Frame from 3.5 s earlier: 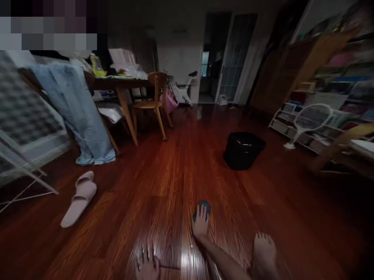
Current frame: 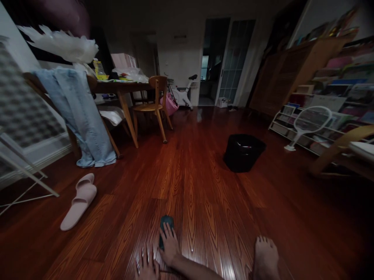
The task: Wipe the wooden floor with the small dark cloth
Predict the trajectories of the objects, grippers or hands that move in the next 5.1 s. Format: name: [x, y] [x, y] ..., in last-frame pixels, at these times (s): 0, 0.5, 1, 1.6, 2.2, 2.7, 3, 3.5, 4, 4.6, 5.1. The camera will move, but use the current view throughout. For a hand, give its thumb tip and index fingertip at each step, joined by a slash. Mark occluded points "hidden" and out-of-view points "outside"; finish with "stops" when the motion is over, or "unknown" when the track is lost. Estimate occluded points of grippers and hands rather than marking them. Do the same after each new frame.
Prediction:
small dark teal cloth: [166, 230] [199, 214] [167, 234] [202, 216] [185, 216] [219, 218] [175, 231] [217, 213] [186, 233] [226, 223] [191, 250]
right hand: [158, 245]/[158, 229] [193, 223]/[194, 208] [159, 255]/[158, 233] [193, 223]/[197, 211] [181, 229]/[179, 213] [208, 223]/[214, 213] [167, 250]/[168, 228] [207, 217]/[212, 207] [176, 245]/[178, 227] [217, 226]/[221, 216] [178, 263]/[183, 241]

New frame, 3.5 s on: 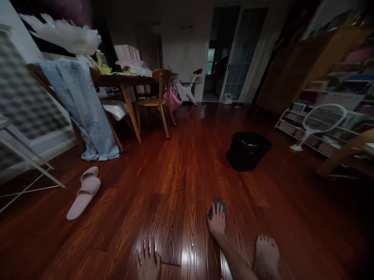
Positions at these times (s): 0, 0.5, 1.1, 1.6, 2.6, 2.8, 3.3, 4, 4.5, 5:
small dark teal cloth: [218, 210] [186, 227] [226, 220] [190, 246] [186, 238] [181, 232] [228, 207] [158, 191] [191, 173] [223, 193]
left hand: [152, 254]/[152, 238] [153, 254]/[153, 238] [154, 254]/[153, 238] [154, 254]/[153, 235] [160, 252]/[155, 242] [154, 254]/[153, 238] [154, 258]/[154, 240] [155, 262]/[152, 242] [158, 266]/[154, 245] [153, 261]/[153, 242]
right hand: [208, 213]/[213, 204] [176, 238]/[179, 221] [217, 223]/[222, 213] [178, 255]/[183, 235] [177, 251]/[180, 232] [179, 249]/[174, 230] [220, 205]/[232, 204] [153, 203]/[154, 191] [186, 177]/[188, 173] [215, 192]/[222, 188]

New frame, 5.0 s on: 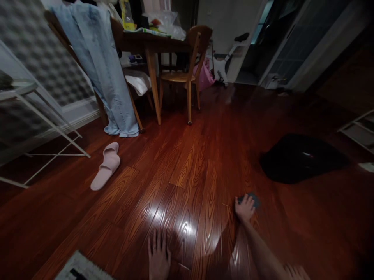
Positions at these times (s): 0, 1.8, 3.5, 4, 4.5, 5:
small dark teal cloth: [249, 202] [180, 213] [180, 213] [181, 208] [186, 187] [190, 186]

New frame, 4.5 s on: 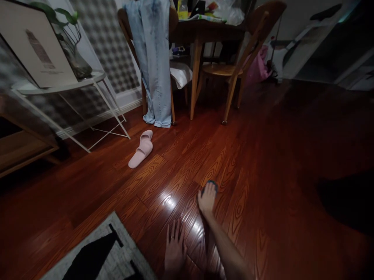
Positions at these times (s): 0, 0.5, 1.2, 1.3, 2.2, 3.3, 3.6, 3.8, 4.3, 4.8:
small dark teal cloth: [210, 190] [215, 190] [207, 238] [200, 241] [198, 237] [207, 230] [238, 225] [217, 234] [239, 225] [202, 232]
left hand: [181, 241]/[184, 225] [180, 239]/[182, 224] [179, 234]/[183, 220] [178, 232]/[183, 219] [182, 237]/[187, 220] stops
right hand: [200, 192]/[209, 183] [209, 195]/[208, 185] [201, 252]/[195, 229] [195, 252]/[186, 234] [189, 248]/[186, 229] [204, 240]/[199, 220] [230, 228]/[232, 214] [205, 233]/[208, 218] [232, 226]/[232, 211] [193, 233]/[195, 218]

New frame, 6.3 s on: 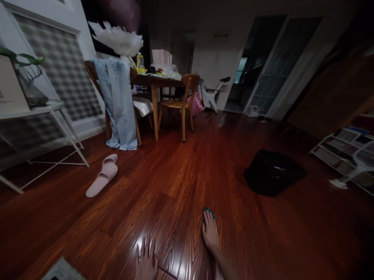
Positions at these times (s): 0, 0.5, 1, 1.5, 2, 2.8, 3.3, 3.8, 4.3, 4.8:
small dark teal cloth: [209, 219] [166, 246] [214, 220] [163, 245] [221, 223] [198, 219] [179, 232] [210, 217] [174, 235] [213, 218]
right hand: [204, 223]/[203, 212] [159, 261]/[155, 243] [208, 223]/[209, 213] [157, 261]/[153, 242] [216, 225]/[218, 216] [194, 225]/[193, 212] [170, 238]/[172, 223] [205, 220]/[206, 210] [166, 244]/[166, 227] [207, 221]/[209, 211]

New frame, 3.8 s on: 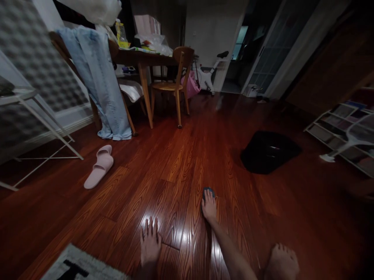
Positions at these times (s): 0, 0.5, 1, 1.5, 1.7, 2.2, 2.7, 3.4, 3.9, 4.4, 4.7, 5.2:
small dark teal cloth: [209, 197] [176, 215] [211, 197] [171, 218] [173, 213] [211, 203] [175, 213] [176, 214] [220, 200] [204, 205] [179, 210] [178, 211]
right hand: [204, 199]/[205, 191] [168, 224]/[167, 209] [206, 200]/[207, 191] [163, 228]/[163, 213] [170, 224]/[165, 211] [203, 205]/[207, 197] [174, 223]/[168, 210] [170, 221]/[169, 209] [215, 202]/[215, 194] [196, 208]/[200, 198] [169, 214]/[172, 202] [178, 220]/[176, 206]

